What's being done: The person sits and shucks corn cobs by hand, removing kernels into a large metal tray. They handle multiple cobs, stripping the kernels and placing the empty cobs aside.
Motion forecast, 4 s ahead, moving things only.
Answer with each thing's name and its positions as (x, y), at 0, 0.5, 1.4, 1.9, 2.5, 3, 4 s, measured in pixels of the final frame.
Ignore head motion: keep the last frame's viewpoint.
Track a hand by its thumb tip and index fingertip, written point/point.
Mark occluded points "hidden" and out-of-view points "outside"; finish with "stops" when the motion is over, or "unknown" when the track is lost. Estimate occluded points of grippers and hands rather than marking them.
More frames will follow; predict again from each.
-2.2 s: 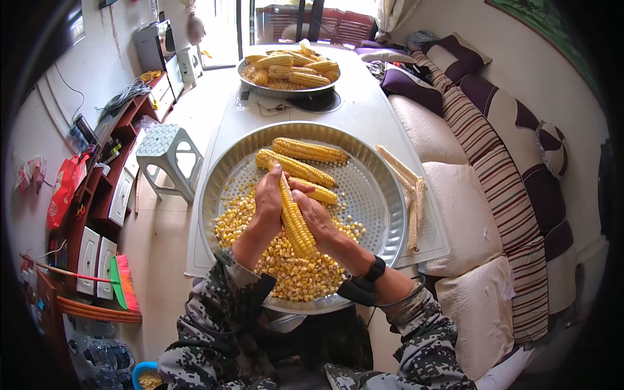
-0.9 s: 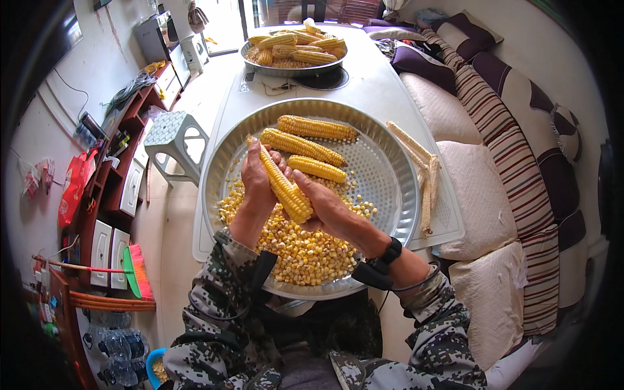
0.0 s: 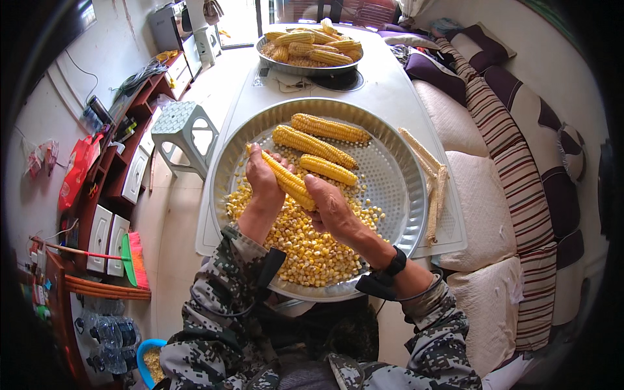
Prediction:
partly shelled yellow corn cob: (288, 180) (293, 188) (299, 192) (304, 196) (304, 197) (306, 199) (313, 204)
left hand: (253, 145)/(267, 152) (269, 142)/(284, 153) (283, 147)/(302, 155) (293, 147)/(316, 159) (297, 147)/(324, 160) (301, 150)/(332, 162) (311, 154)/(339, 166)
right hand: (312, 176)/(301, 197) (300, 184)/(292, 204) (303, 176)/(297, 189) (309, 172)/(300, 186) (318, 167)/(307, 169) (317, 164)/(305, 179) (328, 158)/(315, 176)

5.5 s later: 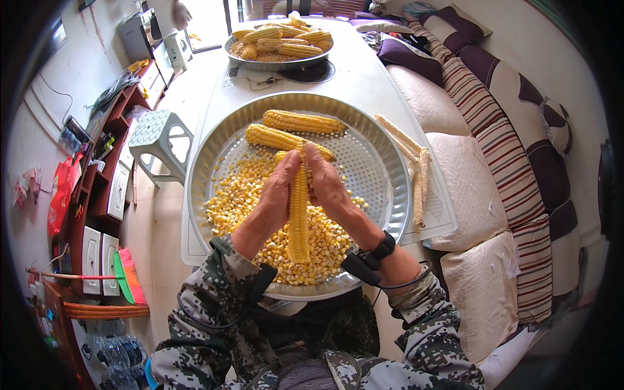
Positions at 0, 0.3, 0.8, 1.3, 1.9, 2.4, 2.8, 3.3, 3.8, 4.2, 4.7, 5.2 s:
partly shelled yellow corn cob: (298, 206) (298, 211) (294, 212) (285, 206) (284, 204) (281, 203) (276, 199) (271, 197) (263, 190) (262, 187) (260, 185) (265, 190)
left hand: (292, 155)/(313, 154) (286, 153)/(312, 156) (275, 151)/(305, 159) (258, 147)/(282, 156) (250, 141)/(266, 152) (241, 142)/(258, 152) (234, 142)/(250, 151) (225, 143)/(241, 151) (217, 149)/(234, 153) (214, 155)/(230, 156) (212, 162)/(227, 161) (220, 156)/(236, 160)
right hand: (310, 149)/(299, 177) (301, 154)/(299, 171) (294, 162)/(283, 175) (285, 166)/(274, 181) (280, 173)/(266, 191) (279, 177)/(268, 201) (276, 185)/(271, 210) (279, 181)/(276, 209) (281, 185)/(276, 202) (285, 179)/(282, 202) stops

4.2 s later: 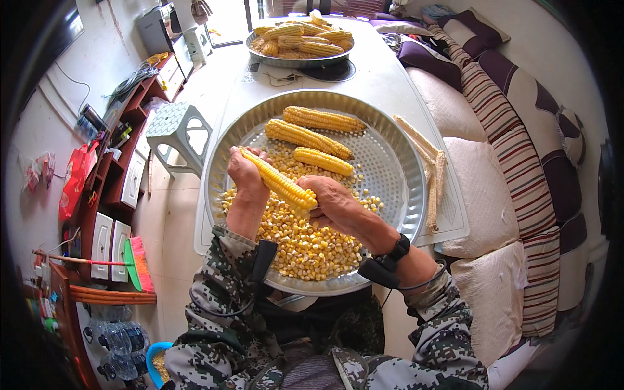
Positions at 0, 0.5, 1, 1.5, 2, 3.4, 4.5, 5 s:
partly shelled yellow corn cob: (278, 181) (277, 180) (281, 184) (287, 194) (290, 197) (304, 208) (318, 214) (316, 218)
left hand: (231, 148)/(248, 150) (229, 155)/(244, 155) (238, 150)/(253, 154) (261, 144)/(272, 153) (268, 142)/(277, 152) (291, 143)/(304, 151) (299, 143)/(318, 148) (300, 144)/(318, 154)
right hand: (302, 173)/(298, 196) (302, 173)/(300, 194) (305, 175)/(300, 197) (296, 178)/(292, 200) (292, 178)/(287, 198) (307, 161)/(293, 179) (319, 153)/(301, 164) (312, 159)/(309, 179)

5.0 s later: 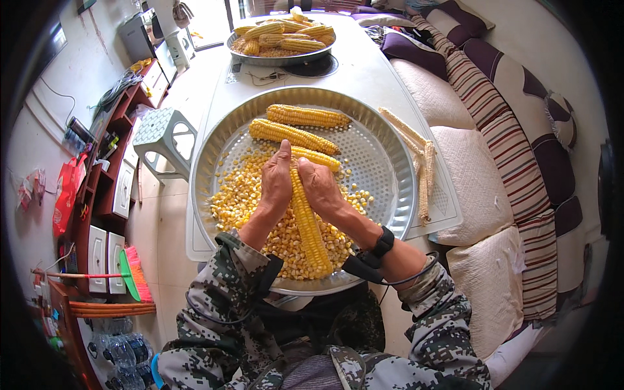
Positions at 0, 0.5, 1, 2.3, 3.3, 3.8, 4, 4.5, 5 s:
partly shelled yellow corn cob: (306, 216) (304, 214) (302, 211) (296, 202) (292, 187) (287, 184) (285, 185) (282, 181) (281, 178)
left hand: (285, 143)/(304, 151) (283, 146)/(296, 150) (290, 145)/(301, 151) (272, 141)/(277, 152) (252, 138)/(263, 147) (246, 138)/(255, 149) (243, 137)/(252, 148) (237, 138)/(248, 145) (232, 137)/(244, 145)
right hand: (298, 157)/(297, 178) (295, 160)/(281, 173) (302, 153)/(286, 167) (293, 164)/(290, 180) (291, 166)/(286, 183) (291, 172)/(287, 183) (289, 176)/(288, 187) (294, 169)/(295, 188) (301, 168)/(297, 190)

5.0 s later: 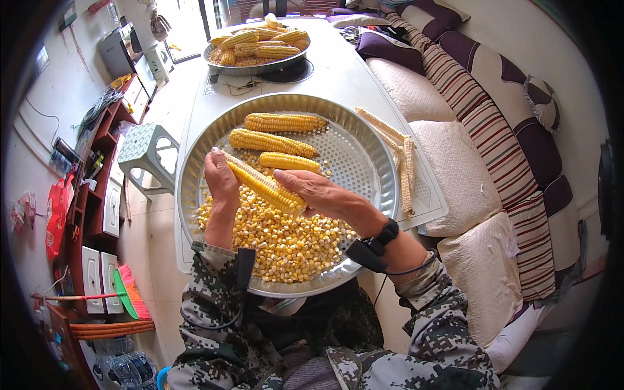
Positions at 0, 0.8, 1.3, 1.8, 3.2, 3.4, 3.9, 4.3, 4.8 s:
partly shelled yellow corn cob: (262, 184) (265, 184) (271, 183) (283, 184) (278, 206) (273, 190) (278, 170) (280, 170) (285, 179)
left hand: (213, 147)/(225, 154) (221, 146)/(234, 153) (230, 147)/(240, 158) (241, 154)/(246, 167) (261, 156)/(255, 167) (239, 155)/(235, 160) (274, 148)/(282, 161) (272, 147)/(280, 158) (280, 149)/(288, 161)
right hand: (280, 173)/(279, 195) (294, 184)/(295, 207) (305, 185)/(304, 203) (316, 176)/(309, 201) (291, 200)/(294, 200) (292, 215)/(301, 201) (303, 187)/(311, 187) (323, 173)/(314, 188) (304, 180)/(297, 209)

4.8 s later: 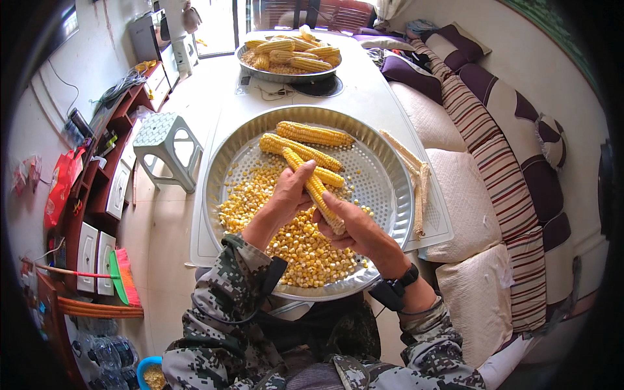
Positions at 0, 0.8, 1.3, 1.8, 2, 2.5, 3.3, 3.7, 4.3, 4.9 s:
partly shelled yellow corn cob: (314, 188) (322, 196) (326, 205) (324, 208) (328, 207) (322, 214) (319, 224) (323, 226) stops
left hand: (313, 159)/(317, 172) (320, 171)/(327, 186) (323, 176)/(329, 191) (322, 174)/(336, 188) (326, 176)/(335, 191) (339, 221)/(333, 207) (337, 240)/(334, 237) (337, 247)/(334, 240) (337, 251)/(336, 239) (330, 249)/(322, 238)
right hand: (332, 191)/(321, 218) (338, 184)/(313, 201) (331, 189)/(312, 201) (333, 189)/(316, 204) (329, 189)/(323, 209) (331, 189)/(320, 208) (329, 195)/(327, 209) (336, 194)/(335, 205) stops

